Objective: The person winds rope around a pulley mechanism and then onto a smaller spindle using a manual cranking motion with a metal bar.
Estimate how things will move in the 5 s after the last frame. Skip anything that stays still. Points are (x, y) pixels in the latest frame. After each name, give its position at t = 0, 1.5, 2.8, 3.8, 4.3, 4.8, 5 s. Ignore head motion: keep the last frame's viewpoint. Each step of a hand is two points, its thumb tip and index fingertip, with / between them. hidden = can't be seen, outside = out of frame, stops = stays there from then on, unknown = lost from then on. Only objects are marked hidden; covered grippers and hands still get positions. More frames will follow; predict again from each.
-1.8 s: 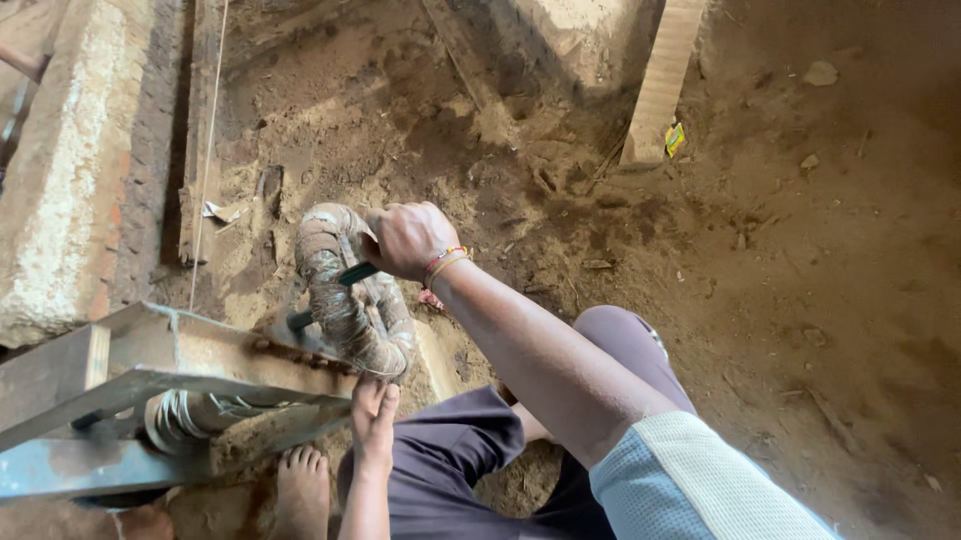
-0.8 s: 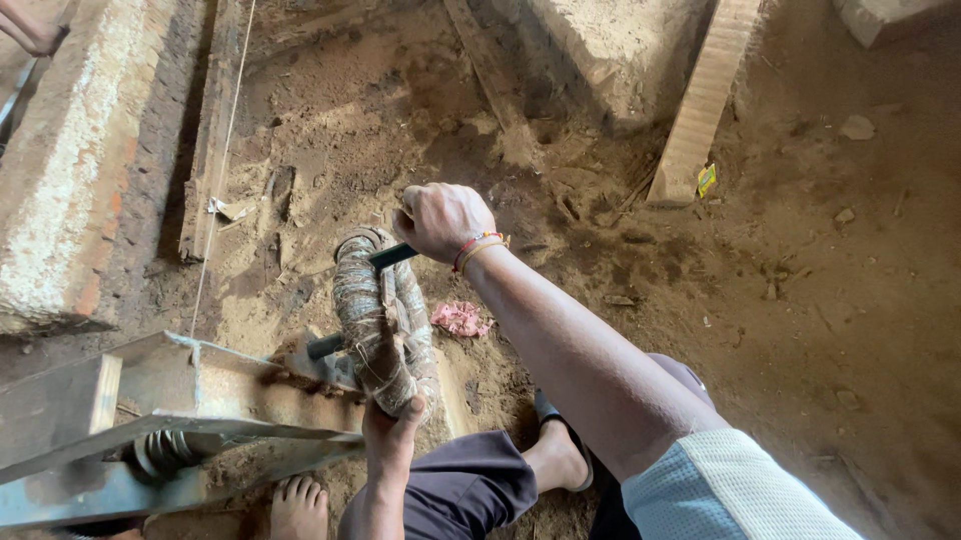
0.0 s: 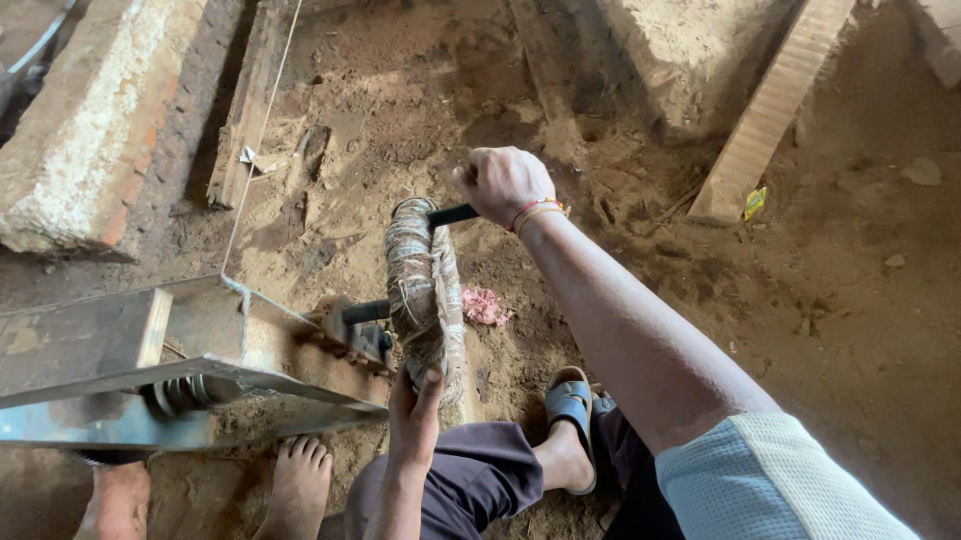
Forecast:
rope-wrapped winch wheel with metal crank handle: (425, 294) (427, 300) (431, 320) (429, 322) (429, 320) stops
left hand: (431, 374)/(428, 350) (449, 299)/(388, 225) (425, 266)/(397, 206) (425, 248)/(400, 209) (426, 251)/(412, 225) (431, 244)/(418, 225) (432, 246)/(420, 227)
right hand: (457, 175)/(476, 183) (461, 160)/(480, 170) (447, 402)/(434, 375) (437, 426)/(423, 373) (436, 425)/(424, 372) (438, 415)/(427, 368) (437, 414)/(425, 366)

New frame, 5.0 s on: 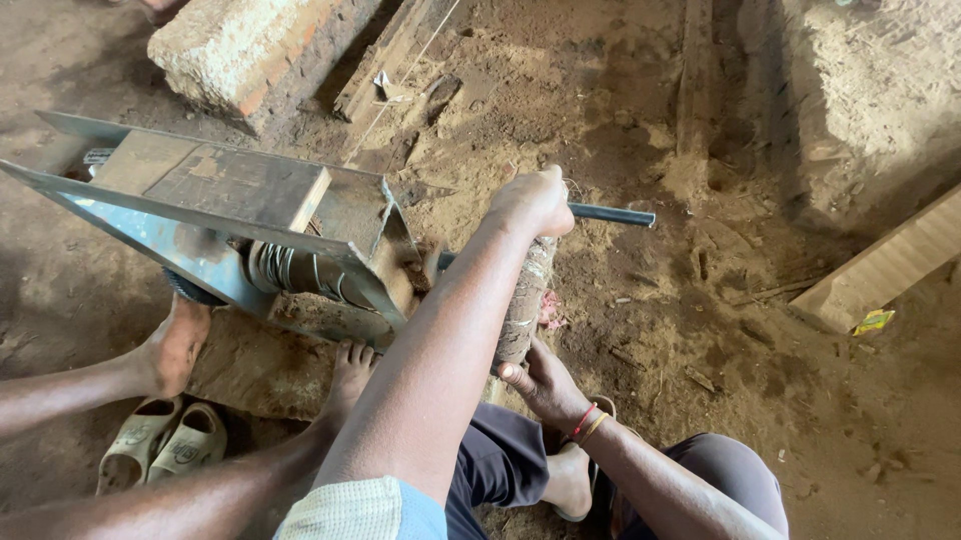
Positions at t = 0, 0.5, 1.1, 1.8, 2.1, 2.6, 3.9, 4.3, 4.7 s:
right hand: (503, 369)/(500, 324) (504, 366)/(502, 322) (503, 366)/(500, 321) (503, 381)/(497, 326) (498, 376)/(500, 323) (504, 373)/(498, 325) (501, 349)/(495, 324) (504, 343)/(501, 333) (601, 251)/(630, 231)

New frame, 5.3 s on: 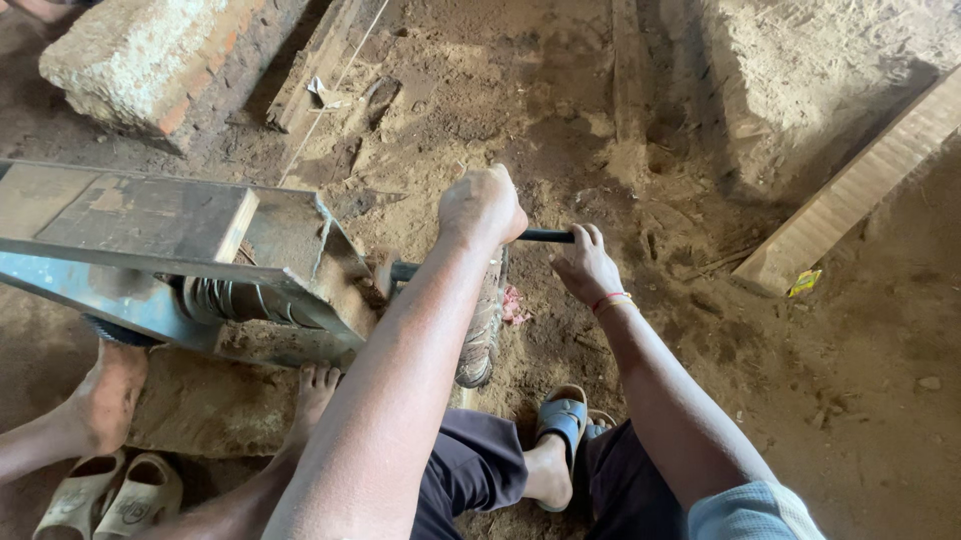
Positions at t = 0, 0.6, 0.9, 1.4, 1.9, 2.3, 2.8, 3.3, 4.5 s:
left hand: (510, 217)/(491, 201) (504, 204)/(496, 197) (506, 200)/(496, 191) (509, 198)/(499, 193) (509, 231)/(485, 165) (476, 253)/(477, 178) (492, 233)/(478, 164) (489, 225)/(479, 178) (497, 212)/(490, 187)
right hand: (552, 260)/(574, 228) (551, 269)/(571, 239) (549, 274)/(570, 246) (541, 277)/(555, 242) (542, 277)/(552, 237) (539, 279)/(547, 239) (533, 297)/(543, 260) (527, 304)/(540, 273) (520, 307)/(539, 286)

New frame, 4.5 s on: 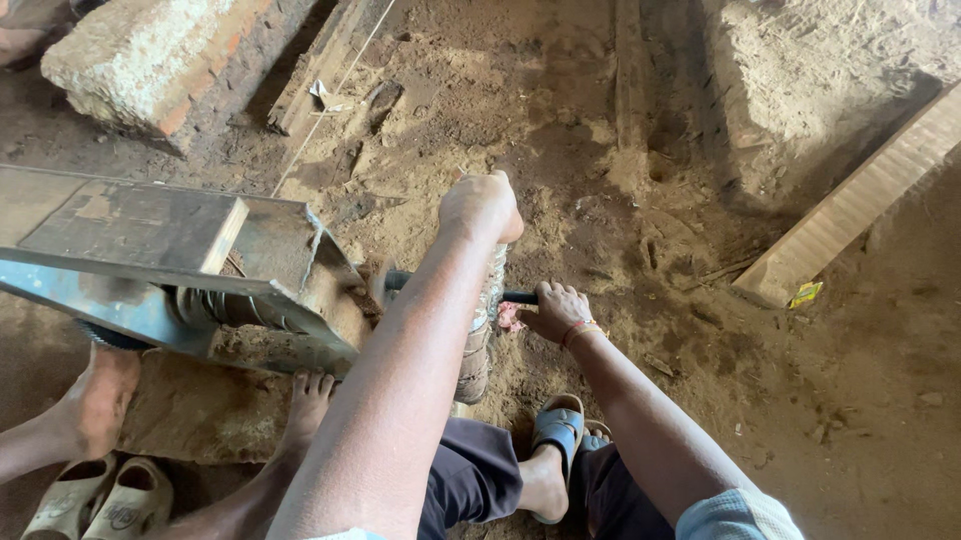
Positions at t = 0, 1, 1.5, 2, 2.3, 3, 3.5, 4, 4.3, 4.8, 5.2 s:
left hand: (497, 222)/(491, 197) (502, 214)/(482, 180) (482, 237)/(471, 188) (496, 236)/(473, 192) (499, 239)/(473, 195) (489, 230)/(473, 197) (488, 221)/(473, 189) (485, 222)/(474, 192) (489, 221)/(481, 208) stops
right hand: (519, 315)/(539, 295) (519, 299)/(536, 301) (518, 306)/(534, 305) (517, 324)/(535, 325) (502, 332)/(532, 326) (501, 339)/(527, 331) (504, 348)/(524, 336) (502, 351)/(522, 339) (503, 356)/(525, 348) (503, 362)/(524, 353) (502, 368)/(526, 358)

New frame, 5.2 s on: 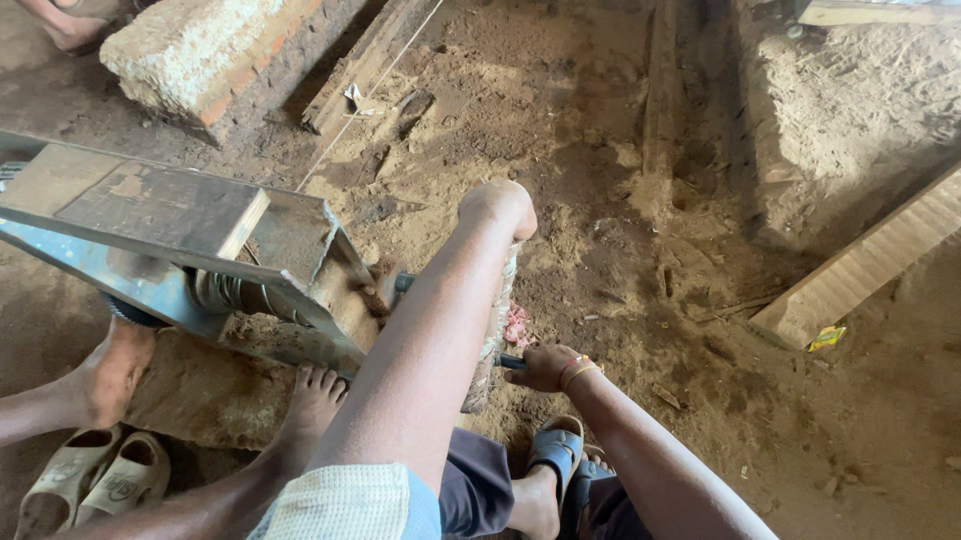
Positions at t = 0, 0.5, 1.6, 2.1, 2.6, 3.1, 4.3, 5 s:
left hand: (507, 226)/(504, 213) (505, 226)/(498, 221) (493, 281)/(490, 213) (510, 250)/(497, 198) (510, 251)/(493, 201) (505, 234)/(498, 226) stops
right hand: (506, 377)/(531, 369) (504, 363)/(534, 385) (500, 361)/(532, 372) (501, 366)/(527, 371) (504, 371)/(531, 380) (503, 380)/(527, 383) (497, 404)/(527, 404) (498, 408)/(526, 408)

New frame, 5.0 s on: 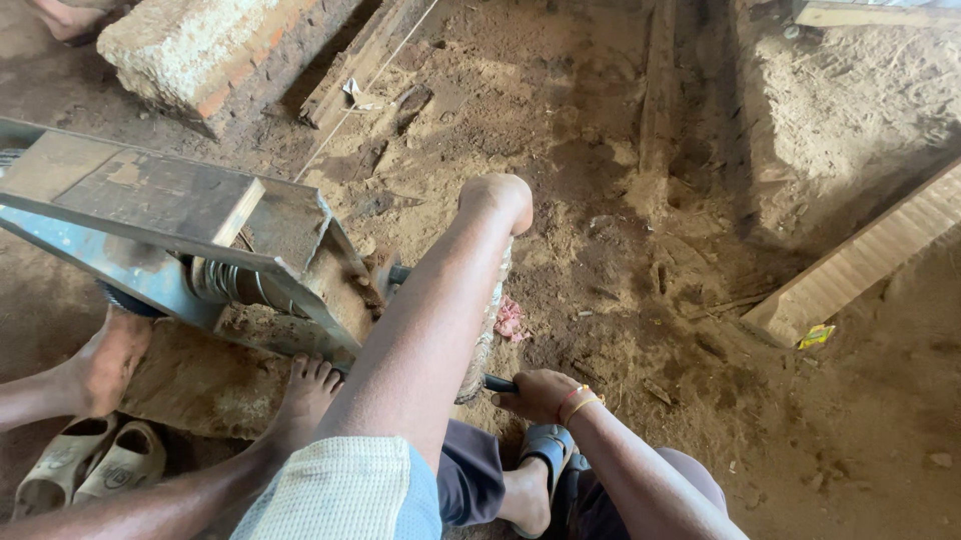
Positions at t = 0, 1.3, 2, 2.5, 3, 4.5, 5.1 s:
left hand: (503, 220)/(500, 220) (482, 270)/(477, 202) (494, 252)/(482, 189) (493, 238)/(483, 222) (497, 236)/(491, 217) (497, 226)/(494, 226) (511, 215)/(502, 209)
right hand: (493, 400)/(521, 401) (490, 392)/(519, 397) (488, 411)/(520, 404) (485, 416)/(519, 410) (487, 418)/(520, 410) (494, 428)/(523, 415) (492, 426)/(519, 416)

